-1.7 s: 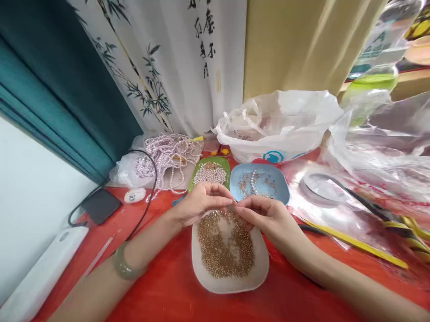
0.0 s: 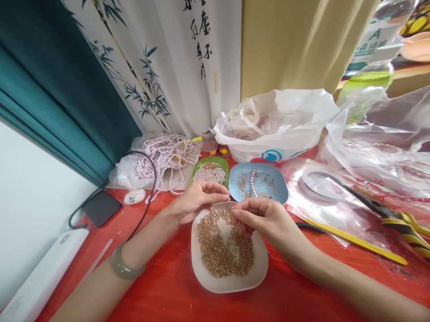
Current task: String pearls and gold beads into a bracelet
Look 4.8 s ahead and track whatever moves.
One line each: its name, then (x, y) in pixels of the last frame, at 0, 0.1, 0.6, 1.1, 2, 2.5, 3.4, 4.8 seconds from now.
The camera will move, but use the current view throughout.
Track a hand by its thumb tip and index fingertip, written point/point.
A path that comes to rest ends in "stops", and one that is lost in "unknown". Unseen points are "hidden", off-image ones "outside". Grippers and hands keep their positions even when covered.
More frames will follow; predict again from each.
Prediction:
small pearl bead: (228, 197) (229, 197) (230, 203) (232, 206) hidden hidden hidden hidden
left hand: (228, 199)/(227, 195) (228, 201)/(226, 197) (230, 205)/(227, 198) (233, 210)/(229, 205) (231, 199)/(227, 202) (225, 203)/(227, 201) (216, 226)/(217, 232) (235, 203)/(236, 202)
right hand: (233, 210)/(234, 221) (232, 210)/(235, 222) (233, 213)/(237, 224) (233, 212)/(236, 224) (236, 207)/(234, 215) (240, 211)/(239, 219) (239, 212)/(239, 220) (243, 221)/(244, 227)

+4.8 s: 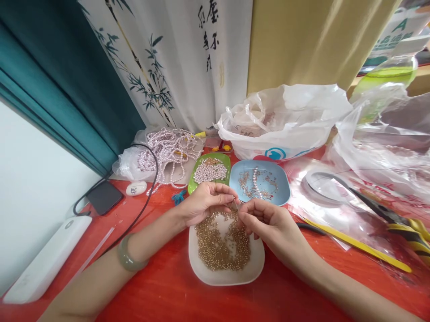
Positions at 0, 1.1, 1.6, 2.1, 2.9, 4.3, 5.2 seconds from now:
pearl and gold bead strand on clear thread: (255, 182) (253, 181) (252, 182) (253, 182) (253, 184) (250, 183) (276, 171)
small pearl bead: hidden hidden hidden hidden (230, 198) (235, 207) hidden
left hand: (235, 199)/(236, 199) (237, 206)/(235, 202) (202, 175)/(203, 175) (208, 190)/(209, 190) (232, 200)/(230, 197) (233, 204)/(232, 202) (273, 149)/(277, 152)
right hand: (242, 217)/(242, 224) (240, 216)/(241, 222) (238, 208)/(239, 219) (238, 211)/(239, 220) (239, 217)/(242, 226) (238, 211)/(236, 217) (279, 126)/(276, 136)

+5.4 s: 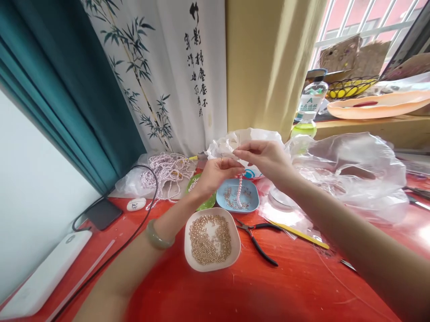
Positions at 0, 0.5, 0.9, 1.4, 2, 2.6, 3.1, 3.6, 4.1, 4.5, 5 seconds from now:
pearl and gold bead strand on clear thread: (239, 191) (238, 185) (225, 201) (214, 199) (217, 199) (223, 193) (225, 193) (230, 193) (231, 193) (233, 195) (235, 198)
left hand: (245, 171)/(242, 170) (236, 153)/(233, 156) (214, 164)/(212, 167) (204, 166)/(202, 168) (205, 166)/(202, 168) (202, 166)/(198, 169) (206, 169)/(202, 171) (210, 171)/(208, 174) (214, 172)/(211, 175) (216, 173)/(214, 176) (220, 177)/(218, 180)
right hand: (236, 152)/(236, 158) (247, 172)/(231, 184) (234, 215)/(223, 220) (230, 227)/(220, 227) (231, 230)/(224, 234) (246, 213)/(243, 222) (249, 213)/(246, 220) stops

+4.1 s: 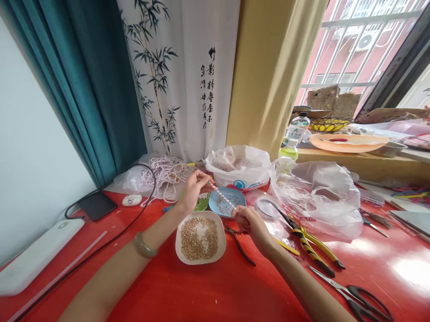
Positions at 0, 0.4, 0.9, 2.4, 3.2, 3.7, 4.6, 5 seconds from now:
pearl and gold bead strand on clear thread: (224, 197) (225, 199) (227, 201) (229, 209) (232, 210) (239, 224) (236, 219) (236, 217)
left hand: (212, 177)/(209, 179) (214, 178)/(211, 181) (216, 182)/(214, 184) (220, 186)/(216, 189) (224, 190)/(219, 192) (226, 192)/(221, 195) (230, 197)/(226, 199) (231, 197)/(227, 201)

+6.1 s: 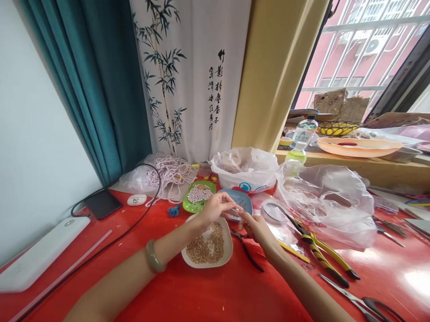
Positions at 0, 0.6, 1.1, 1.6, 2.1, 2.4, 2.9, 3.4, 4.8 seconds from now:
pearl and gold bead strand on clear thread: (246, 228) (250, 241) (237, 230) (233, 226) (258, 230) stops
left hand: (239, 203)/(231, 205) (244, 216)/(243, 218) (209, 227)/(212, 229) (212, 224)/(213, 227) (214, 209)/(213, 212) (215, 210)/(214, 213) (215, 212)/(213, 213) (215, 212)/(213, 214) (195, 189)/(196, 191)
right hand: (239, 213)/(242, 232) (238, 203)/(236, 207) (227, 208)/(228, 211) (219, 212)/(220, 214) (215, 219)/(218, 227) (214, 219)/(217, 227) (213, 216)/(216, 226) (213, 216)/(216, 225) (221, 210)/(221, 218)

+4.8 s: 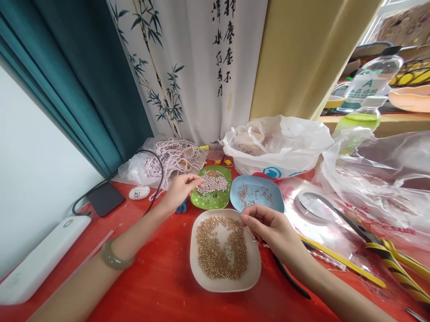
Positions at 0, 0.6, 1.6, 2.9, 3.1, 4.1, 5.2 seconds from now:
pearl and gold bead strand on clear thread: (316, 255) (278, 241) (278, 241) (277, 243) (276, 242) (276, 242) (274, 247)
left hand: (204, 181)/(206, 183) (205, 196)/(207, 196) (206, 193)/(206, 195) (242, 199)/(242, 202) (243, 198)/(241, 202) (244, 196)/(244, 196) unknown
right hand: (242, 215)/(243, 224) (265, 195)/(265, 203) (264, 196)/(263, 204) (266, 201)/(264, 207) (266, 201)/(263, 207) (265, 201)/(263, 208) (258, 206)/(258, 207)

